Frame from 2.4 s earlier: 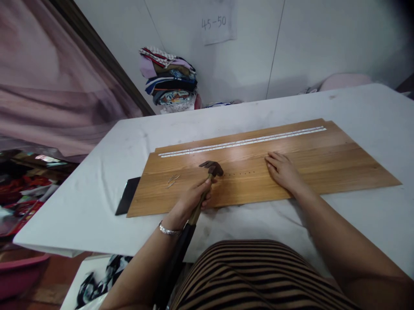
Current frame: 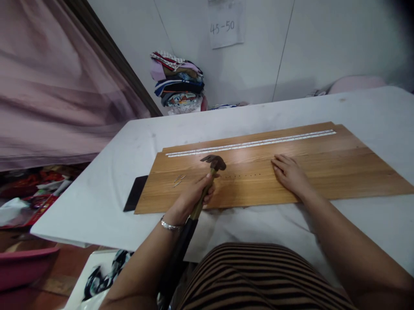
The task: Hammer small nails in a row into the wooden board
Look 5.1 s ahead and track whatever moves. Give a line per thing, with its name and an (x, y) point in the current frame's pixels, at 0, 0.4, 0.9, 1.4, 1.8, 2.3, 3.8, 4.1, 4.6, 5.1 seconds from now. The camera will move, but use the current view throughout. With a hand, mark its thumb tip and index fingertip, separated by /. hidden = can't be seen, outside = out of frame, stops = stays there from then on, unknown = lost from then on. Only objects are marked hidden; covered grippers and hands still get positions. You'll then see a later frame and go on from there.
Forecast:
claw hammer with yellow and black handle: (193, 217) (214, 175) (274, 203) (271, 210) (269, 210) stops
left hand: (214, 171)/(219, 177) (202, 123)/(209, 130) (233, 164)/(238, 171) (211, 185)/(210, 181) (210, 185)/(210, 181) (205, 174)/(208, 175) (210, 171)/(210, 169) stops
right hand: (275, 167)/(268, 162) (254, 169)/(246, 164) (243, 172)/(244, 174) (237, 186)/(248, 189) (236, 189)/(243, 190) (236, 188)/(241, 188) (235, 188)/(246, 190) (235, 190)/(245, 190) (235, 189)/(244, 189) (234, 189)/(246, 191)

